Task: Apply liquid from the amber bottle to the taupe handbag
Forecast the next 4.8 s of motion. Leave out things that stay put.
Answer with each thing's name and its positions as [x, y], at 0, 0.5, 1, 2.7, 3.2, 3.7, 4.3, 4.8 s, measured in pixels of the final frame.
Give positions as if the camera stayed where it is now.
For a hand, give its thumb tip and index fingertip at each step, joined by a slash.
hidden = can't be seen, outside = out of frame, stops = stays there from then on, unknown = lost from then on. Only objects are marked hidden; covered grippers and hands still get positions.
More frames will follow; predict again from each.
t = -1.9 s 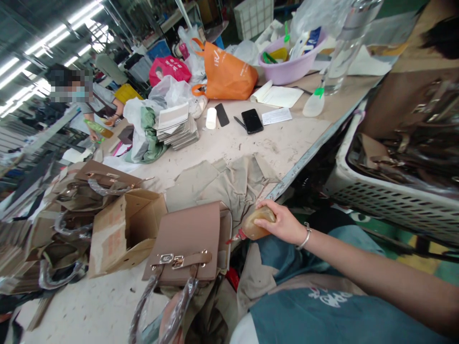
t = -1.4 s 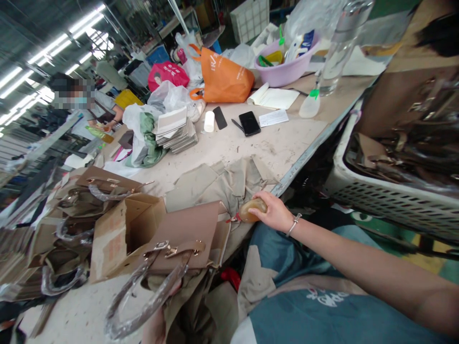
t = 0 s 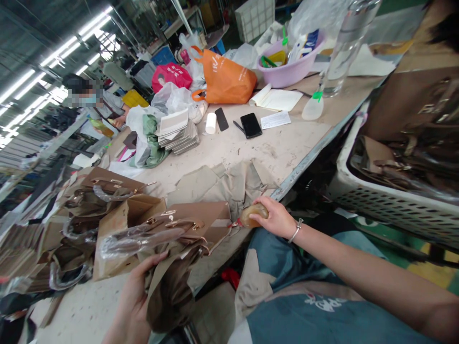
amber squeeze bottle with red nozzle: [252, 216] [257, 216] [256, 224] [257, 209] [256, 199] [257, 205] [257, 200] [259, 180]
taupe handbag with plastic-wrapped handles: hidden [191, 229] [192, 224] [194, 216] [196, 213] [200, 204] [200, 199] [201, 199]
right hand: [252, 215]/[253, 205] [255, 214]/[258, 205] [256, 225]/[256, 215] [258, 211]/[257, 202] [257, 204]/[258, 196] [257, 207]/[257, 198] [260, 205]/[257, 196] [263, 186]/[266, 172]

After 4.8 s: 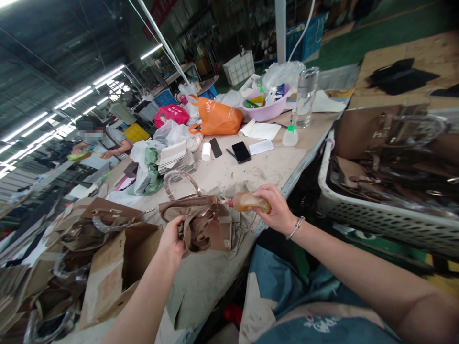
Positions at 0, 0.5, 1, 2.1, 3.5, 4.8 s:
right hand: [253, 207]/[253, 195] [252, 205]/[255, 195] [254, 205]/[258, 196] [254, 199]/[258, 192] stops

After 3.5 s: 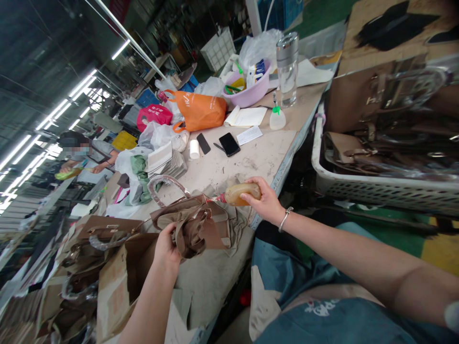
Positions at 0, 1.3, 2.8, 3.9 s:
amber squeeze bottle with red nozzle: [241, 195] [242, 194] [246, 204] [244, 209]
right hand: [242, 195]/[246, 185] [243, 194]/[246, 185] [246, 205]/[247, 197] [243, 209]/[245, 202]

